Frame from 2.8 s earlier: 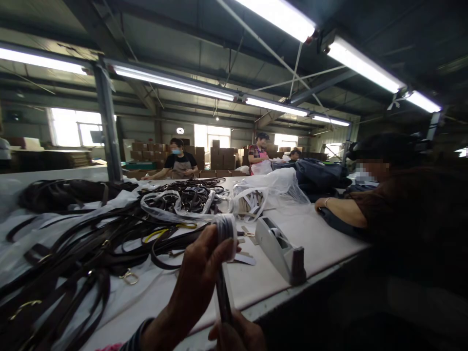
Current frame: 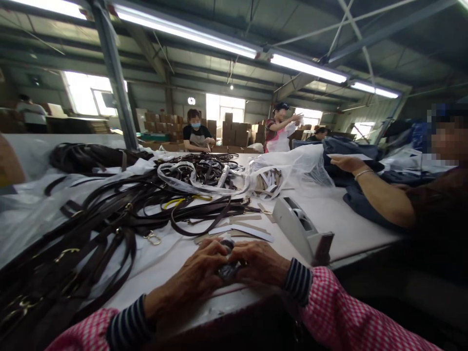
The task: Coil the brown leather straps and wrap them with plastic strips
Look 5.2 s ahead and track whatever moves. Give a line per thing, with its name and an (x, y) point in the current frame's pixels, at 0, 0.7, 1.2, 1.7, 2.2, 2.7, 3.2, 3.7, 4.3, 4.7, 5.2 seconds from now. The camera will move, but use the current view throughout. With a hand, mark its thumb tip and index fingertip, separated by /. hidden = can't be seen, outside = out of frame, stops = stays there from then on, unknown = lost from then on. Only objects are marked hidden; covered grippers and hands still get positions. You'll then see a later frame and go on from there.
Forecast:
brown leather strap in plastic sleeve: (227, 259) (224, 258) (221, 246) (220, 251) (208, 241) (216, 240) (223, 240) (224, 245) (231, 253) (227, 262) (226, 253)
tan and white paper strip: (243, 229) (243, 229) (243, 229) (242, 227) (245, 221) (243, 232) (242, 257) (248, 263) (240, 269) (238, 261) (231, 257)
right hand: (232, 279)/(229, 266) (233, 272)/(227, 259) (225, 264)/(222, 257) (257, 234)/(255, 238) (256, 232)/(254, 238) (254, 234)/(254, 241) (239, 255)/(248, 273) (252, 258)/(245, 241) (240, 276)/(236, 281) (238, 268)/(236, 267) (234, 268)/(233, 268)

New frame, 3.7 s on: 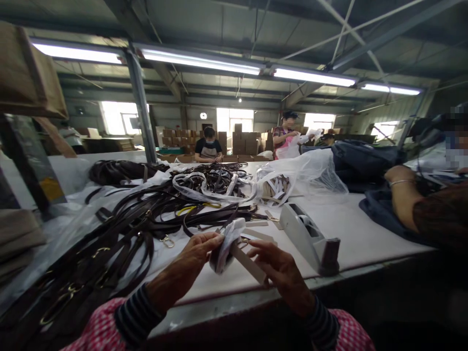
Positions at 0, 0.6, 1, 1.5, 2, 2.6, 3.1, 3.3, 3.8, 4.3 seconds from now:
brown leather strap in plastic sleeve: (227, 247) (236, 257) (231, 265) (231, 257) (231, 261) (225, 261) (229, 252) (240, 244) (237, 243) (227, 243)
tan and white paper strip: (249, 264) (243, 271) (241, 263) (234, 261) (233, 267) (229, 258) (226, 249) (236, 241) (241, 245) (231, 244)
left hand: (227, 235)/(225, 254) (241, 275)/(241, 279) (237, 273)/(239, 262) (237, 277)/(238, 265) (238, 275)/(236, 275) (229, 271)/(225, 274) (228, 249)/(225, 255) (236, 244)/(231, 252) (239, 253)/(235, 253) (230, 249)/(225, 250)
right hand: (253, 260)/(247, 244) (244, 278)/(240, 283) (242, 271)/(241, 270) (239, 271)/(237, 271) (240, 264)/(235, 272) (232, 262)/(234, 271) (245, 264)/(231, 236) (247, 267)/(239, 233) (334, 227)/(336, 237) (334, 234)/(336, 236)

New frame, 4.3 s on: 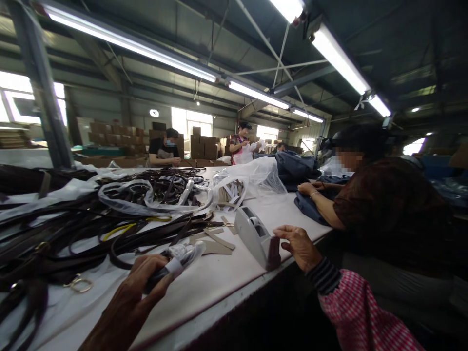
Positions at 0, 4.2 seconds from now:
left hand: (174, 273)/(168, 274) (61, 303)/(87, 259)
right hand: (275, 232)/(277, 234) (152, 250)/(148, 257)

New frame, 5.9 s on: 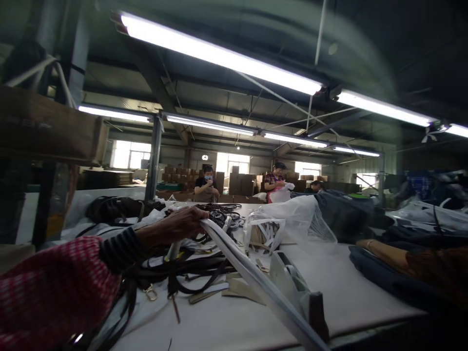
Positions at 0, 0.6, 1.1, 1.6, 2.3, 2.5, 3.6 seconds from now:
brown leather strap in plastic sleeve: (252, 273) (278, 332) (272, 290) (264, 284) (271, 305) (268, 309) (241, 304)
left hand: (207, 226)/(202, 231) (258, 341)/(254, 330) (230, 296)/(222, 311) (238, 279)/(232, 294) (227, 303)/(224, 316) (218, 286)/(218, 302) (244, 312)/(257, 308)

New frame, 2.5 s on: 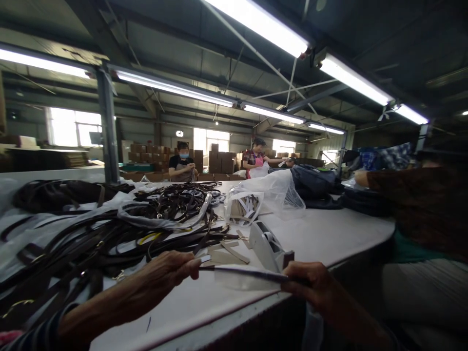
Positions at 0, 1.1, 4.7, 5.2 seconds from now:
brown leather strap in plastic sleeve: (247, 276) (221, 277) (204, 245) (208, 312)
left hand: (195, 265)/(196, 279) (224, 285)/(237, 277) (209, 247)/(208, 249) (210, 334)/(201, 339)
right hand: (282, 285)/(285, 294) (211, 324)/outside unknown

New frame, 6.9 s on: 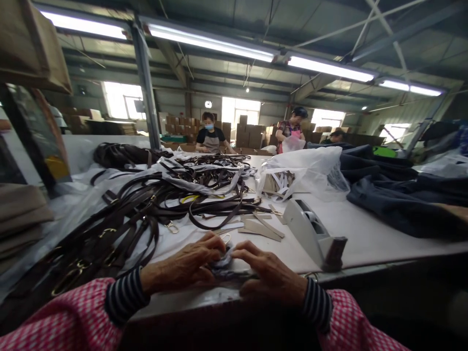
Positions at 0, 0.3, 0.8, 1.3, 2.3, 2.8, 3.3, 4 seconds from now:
brown leather strap in plastic sleeve: (225, 262) (226, 263) (229, 259) (226, 254) (209, 241) (217, 240) (232, 244) (236, 245)
tan and white paper strip: hidden hidden hidden hidden (255, 219) (237, 243) (237, 247) hidden
left hand: (221, 276)/(229, 266) (215, 275)/(229, 266) (224, 268)/(230, 264) (228, 269)/(225, 258) (214, 227)/(212, 240) (218, 226)/(222, 227) (241, 236)/(231, 245) (235, 265)/(236, 265)
right hand: (239, 283)/(229, 256) (243, 265)/(230, 257) (231, 272)/(224, 255) (232, 256)/(227, 255) (262, 221)/(266, 218) (256, 249)/(250, 251) (244, 254)/(238, 251) (243, 260)/(241, 267)

